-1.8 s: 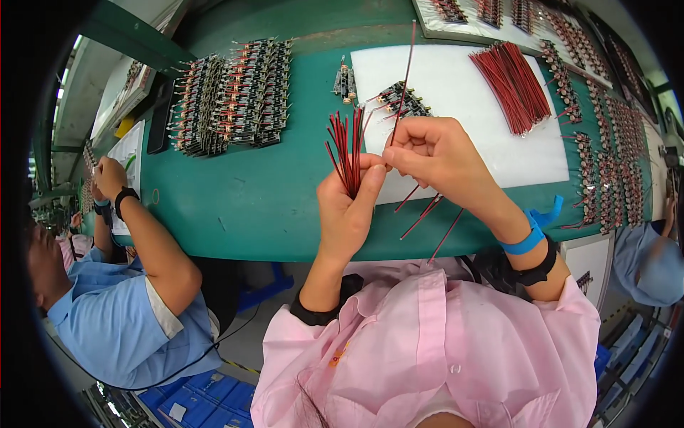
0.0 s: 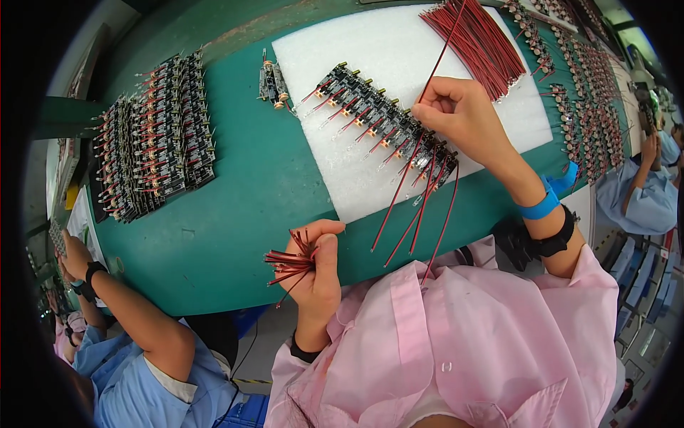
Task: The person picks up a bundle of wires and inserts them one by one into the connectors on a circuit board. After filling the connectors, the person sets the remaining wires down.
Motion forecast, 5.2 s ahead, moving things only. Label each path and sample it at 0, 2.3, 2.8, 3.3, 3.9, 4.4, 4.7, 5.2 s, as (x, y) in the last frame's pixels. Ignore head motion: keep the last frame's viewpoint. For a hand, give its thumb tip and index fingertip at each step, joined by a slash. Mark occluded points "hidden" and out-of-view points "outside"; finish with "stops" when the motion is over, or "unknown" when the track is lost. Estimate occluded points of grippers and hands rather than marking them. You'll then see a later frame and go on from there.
single red and black wire: (441, 53) (435, 82) (429, 57) (435, 60) (440, 60) (443, 60) (443, 57) (456, 58)

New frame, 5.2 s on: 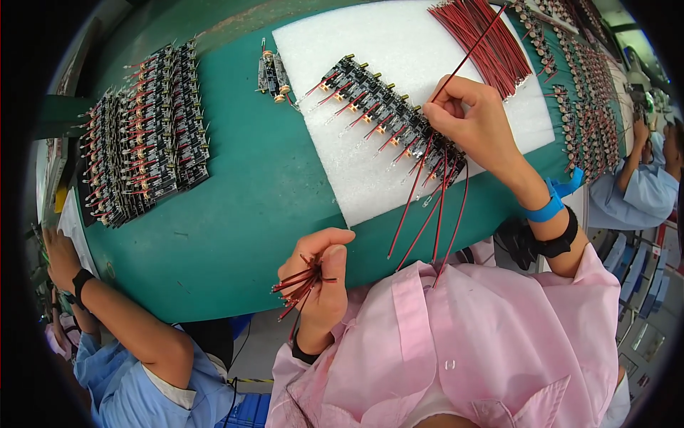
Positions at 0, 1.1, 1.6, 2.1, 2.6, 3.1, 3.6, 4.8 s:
bundle of red and black wires: (305, 279) (309, 280) (311, 281) (315, 284) (278, 253) (357, 153) (361, 147) (303, 280)
single red and black wire: (466, 56) (469, 58) (473, 61) (465, 67) (457, 42) (449, 44) (434, 34) (458, 50)
left hand: (339, 245)/(339, 234) (339, 244)/(341, 234) (342, 245)/(343, 234) (340, 245)/(342, 235) (323, 236)/(329, 228) (390, 177)/(383, 166) (382, 168)/(381, 162) (325, 246)/(324, 233)
right hand: (429, 109)/(437, 112) (433, 111)/(445, 113) (434, 109)/(443, 112) (432, 110)/(442, 111) (429, 100)/(436, 103) (413, 157)/(410, 149) (411, 152)/(398, 142) (430, 107)/(436, 113)

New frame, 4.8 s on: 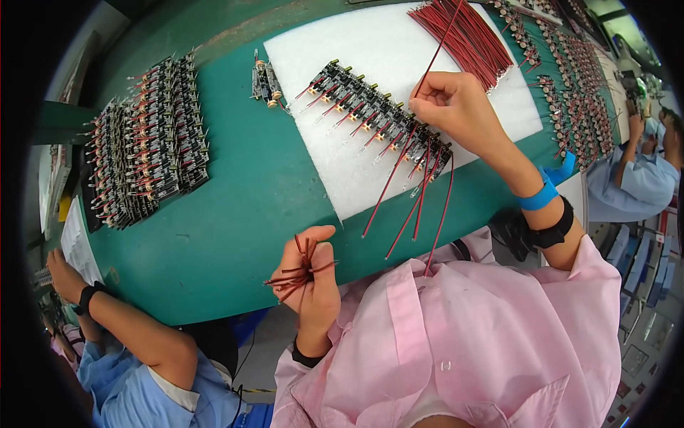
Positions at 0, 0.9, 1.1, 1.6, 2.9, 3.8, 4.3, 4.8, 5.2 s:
bundle of red and black wires: (299, 274) (303, 283) (306, 282) (263, 271) (263, 51) (340, 37) (331, 43) (352, 44) (353, 47)
single red and black wire: (438, 48) (445, 54) (442, 54) (408, 139) (383, 188) stops
single red and black wire: hidden hidden hidden hidden (306, 11) (377, 3) (413, 31) (424, 37) (426, 39)
left hand: (320, 240)/(319, 228) (325, 248)/(324, 233) (329, 249)/(325, 234) (300, 243)/(305, 234) (287, 35)/(331, 35) (349, 64)/(340, 80) (357, 65)/(349, 81) (356, 69)/(352, 78) (355, 69)/(346, 87)
right hand: (415, 104)/(422, 110) (415, 107)/(422, 110) (415, 109)/(421, 109) (422, 116)/(416, 109) (342, 82)/(347, 90) (355, 62)/(362, 70) (396, 96)/(403, 101) stops

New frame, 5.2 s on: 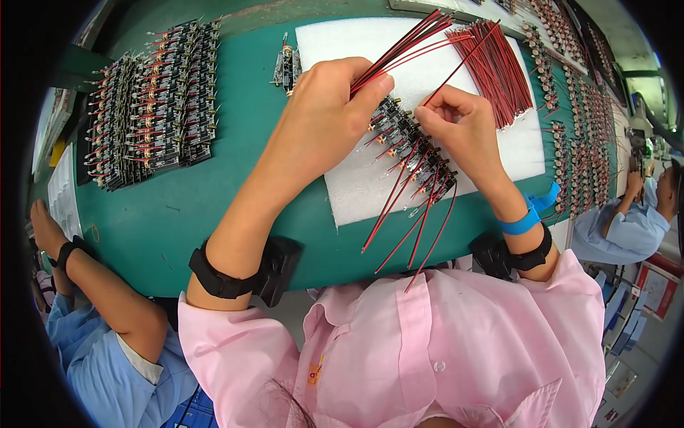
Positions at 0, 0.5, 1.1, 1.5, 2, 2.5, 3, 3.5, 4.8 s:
bundle of red and black wires: (391, 56) (397, 57) (401, 56) (404, 57) (407, 56) stops
single red and black wire: (461, 64) (463, 65) (466, 66) (460, 67) (471, 73) (473, 75) (477, 83) (466, 65) (466, 63)

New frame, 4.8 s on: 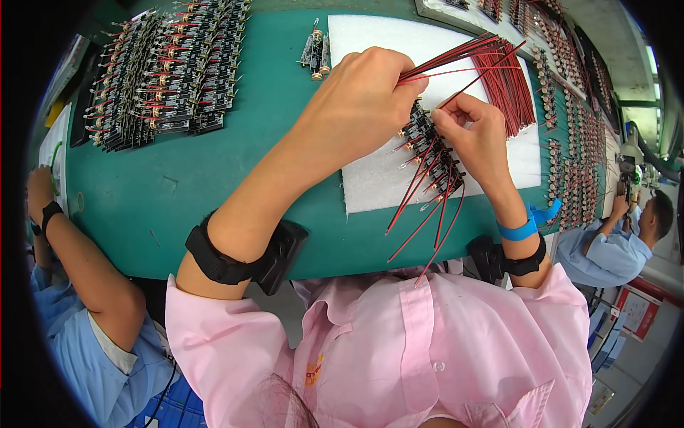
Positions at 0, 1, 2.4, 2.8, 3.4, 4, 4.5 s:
single red and black wire: (482, 75) (462, 67) (486, 83) (487, 83) (488, 83) (484, 82) (474, 73)
left hand: (421, 82)/(406, 93) (424, 75)/(406, 86) (411, 72)/(400, 78) (408, 75)/(391, 83) (410, 77)/(399, 80) (408, 79)/(392, 85) (411, 78)/(395, 85)

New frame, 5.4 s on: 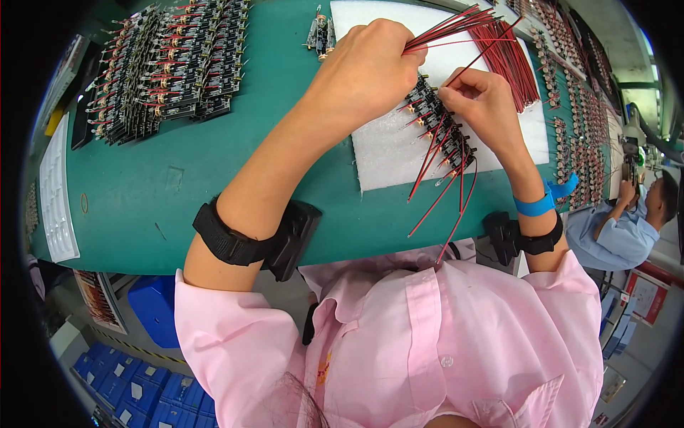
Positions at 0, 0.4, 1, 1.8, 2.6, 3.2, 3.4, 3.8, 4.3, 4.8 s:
bundle of red and black wires: (440, 31) (443, 27) (433, 29) (436, 30) (433, 31) (418, 29) (409, 27) (396, 28) (380, 53) (405, 61)
single red and black wire: (483, 52) (480, 48) (485, 56) (483, 57) (482, 62) (455, 51) (442, 46) (474, 23) (477, 22) (478, 47)
left hand: (418, 53)/(401, 62) (421, 52)/(402, 62) (421, 49)/(402, 62) (421, 51)/(400, 64) (422, 53)/(409, 61) (417, 53)/(404, 61) (418, 52)/(404, 62) (420, 62)/(412, 70) (403, 79)/(403, 79) (417, 83)/(415, 84)
right hand: (444, 92)/(449, 97) (444, 90)/(448, 95) (444, 90)/(447, 93) (447, 92)/(448, 94) (447, 94)/(446, 90) (440, 96)/(441, 91) (438, 93)/(438, 89) (447, 74)/(445, 73) (455, 84)/(452, 87) (448, 80)/(436, 83)

